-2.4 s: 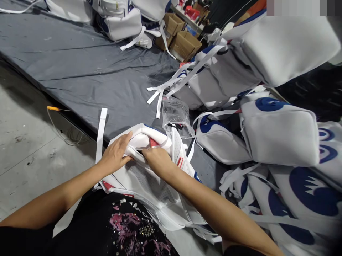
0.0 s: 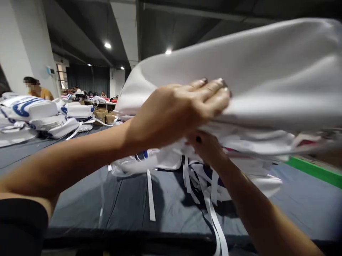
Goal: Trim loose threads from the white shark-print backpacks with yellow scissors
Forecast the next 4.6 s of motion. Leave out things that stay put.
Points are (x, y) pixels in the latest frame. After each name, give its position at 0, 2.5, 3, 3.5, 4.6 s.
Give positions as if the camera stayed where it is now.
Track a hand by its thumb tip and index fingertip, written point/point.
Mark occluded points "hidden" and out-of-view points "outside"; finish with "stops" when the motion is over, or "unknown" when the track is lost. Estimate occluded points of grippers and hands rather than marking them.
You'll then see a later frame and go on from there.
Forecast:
yellow tool with metal nozzle and hose: outside outside outside outside (73, 129)

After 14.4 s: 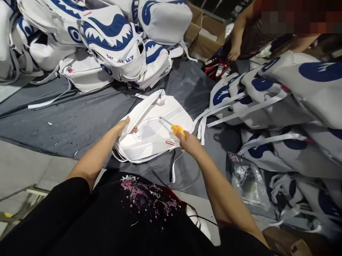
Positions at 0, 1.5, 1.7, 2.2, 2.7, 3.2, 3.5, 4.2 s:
yellow tool with metal nozzle and hose: (178, 131) (193, 142) (185, 150) (154, 174) (155, 166) (158, 162) (166, 168) (151, 179)
white shark-print backpack: (155, 128) (159, 117) (155, 120) (160, 120) (165, 120) (169, 119) (173, 120) (175, 119)
left hand: (160, 118)/(167, 127) (182, 139)/(180, 138) (186, 152)/(185, 139) (153, 124)/(152, 125) (166, 126)/(169, 134) (163, 125)/(172, 133) (166, 127)/(175, 135) (173, 129)/(180, 135)
right hand: (203, 137)/(203, 143) (219, 165)/(215, 168) (220, 166)/(217, 171) (183, 189)/(184, 193) (180, 187)/(182, 190) (182, 182)/(186, 184) (191, 187)/(192, 190) (176, 204)/(177, 205)

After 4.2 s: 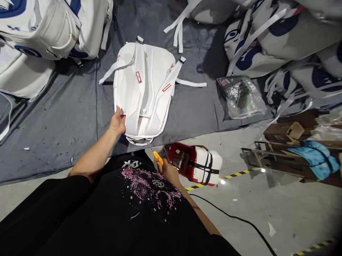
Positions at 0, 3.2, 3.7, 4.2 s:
yellow tool with metal nozzle and hose: (158, 159) hidden hidden (168, 134)
white shark-print backpack: (144, 91) (127, 95) (123, 94) (129, 95)
left hand: (149, 103)/(161, 105) (170, 112)/(176, 113) (164, 107)/(163, 110) (159, 98)/(160, 103)

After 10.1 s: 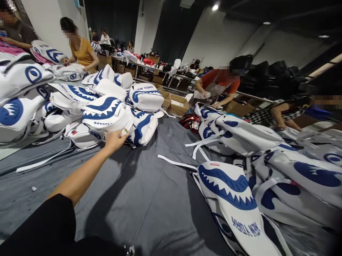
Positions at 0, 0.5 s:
white shark-print backpack: (107, 117) (136, 203)
left hand: (158, 134)/(153, 139) (129, 86)/(142, 115)

